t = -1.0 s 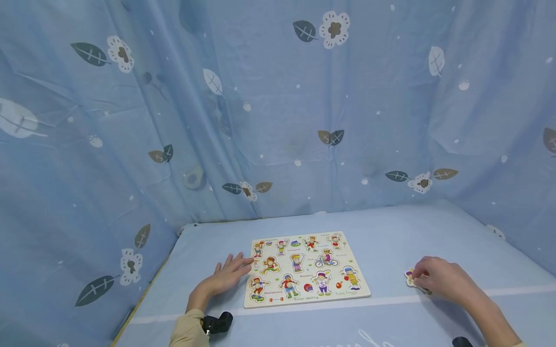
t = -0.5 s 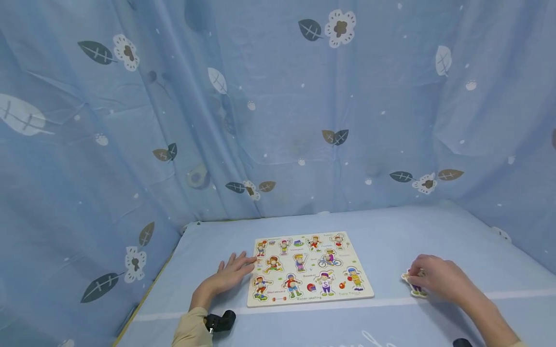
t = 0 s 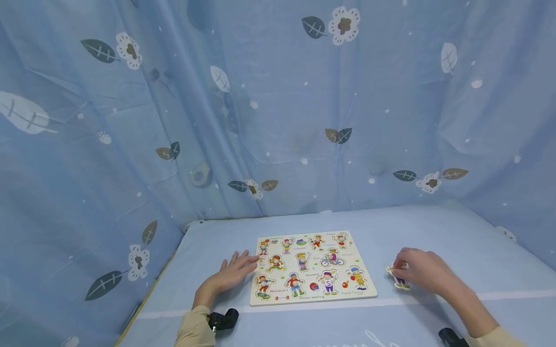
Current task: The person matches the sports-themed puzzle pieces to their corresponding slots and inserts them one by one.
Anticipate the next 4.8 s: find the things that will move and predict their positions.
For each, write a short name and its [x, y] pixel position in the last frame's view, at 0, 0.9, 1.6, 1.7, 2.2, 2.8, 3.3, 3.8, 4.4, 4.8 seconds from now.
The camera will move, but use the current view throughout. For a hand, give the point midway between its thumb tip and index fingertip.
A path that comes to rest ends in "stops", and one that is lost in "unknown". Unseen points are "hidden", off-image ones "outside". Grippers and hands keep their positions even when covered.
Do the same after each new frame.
puzzle piece of child in purple shorts: [398, 277] [351, 272] [330, 281] stops
right hand: [392, 274] [344, 272] [323, 279] [323, 280] [321, 282] [322, 283] [324, 283] [342, 275] [379, 264] [400, 260]

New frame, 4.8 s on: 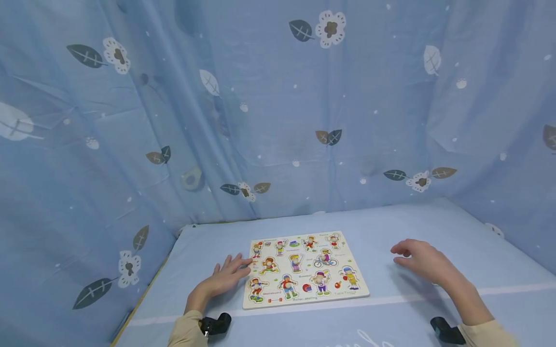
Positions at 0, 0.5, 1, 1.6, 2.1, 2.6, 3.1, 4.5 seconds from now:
puzzle piece of child with blue cap and red paddle: [428, 273] [428, 273] [430, 272] [429, 273] [424, 272] [412, 272] [387, 271] hidden
right hand: [392, 259] [411, 259] [422, 270] [422, 272] [418, 271] [406, 269] [381, 269] unknown

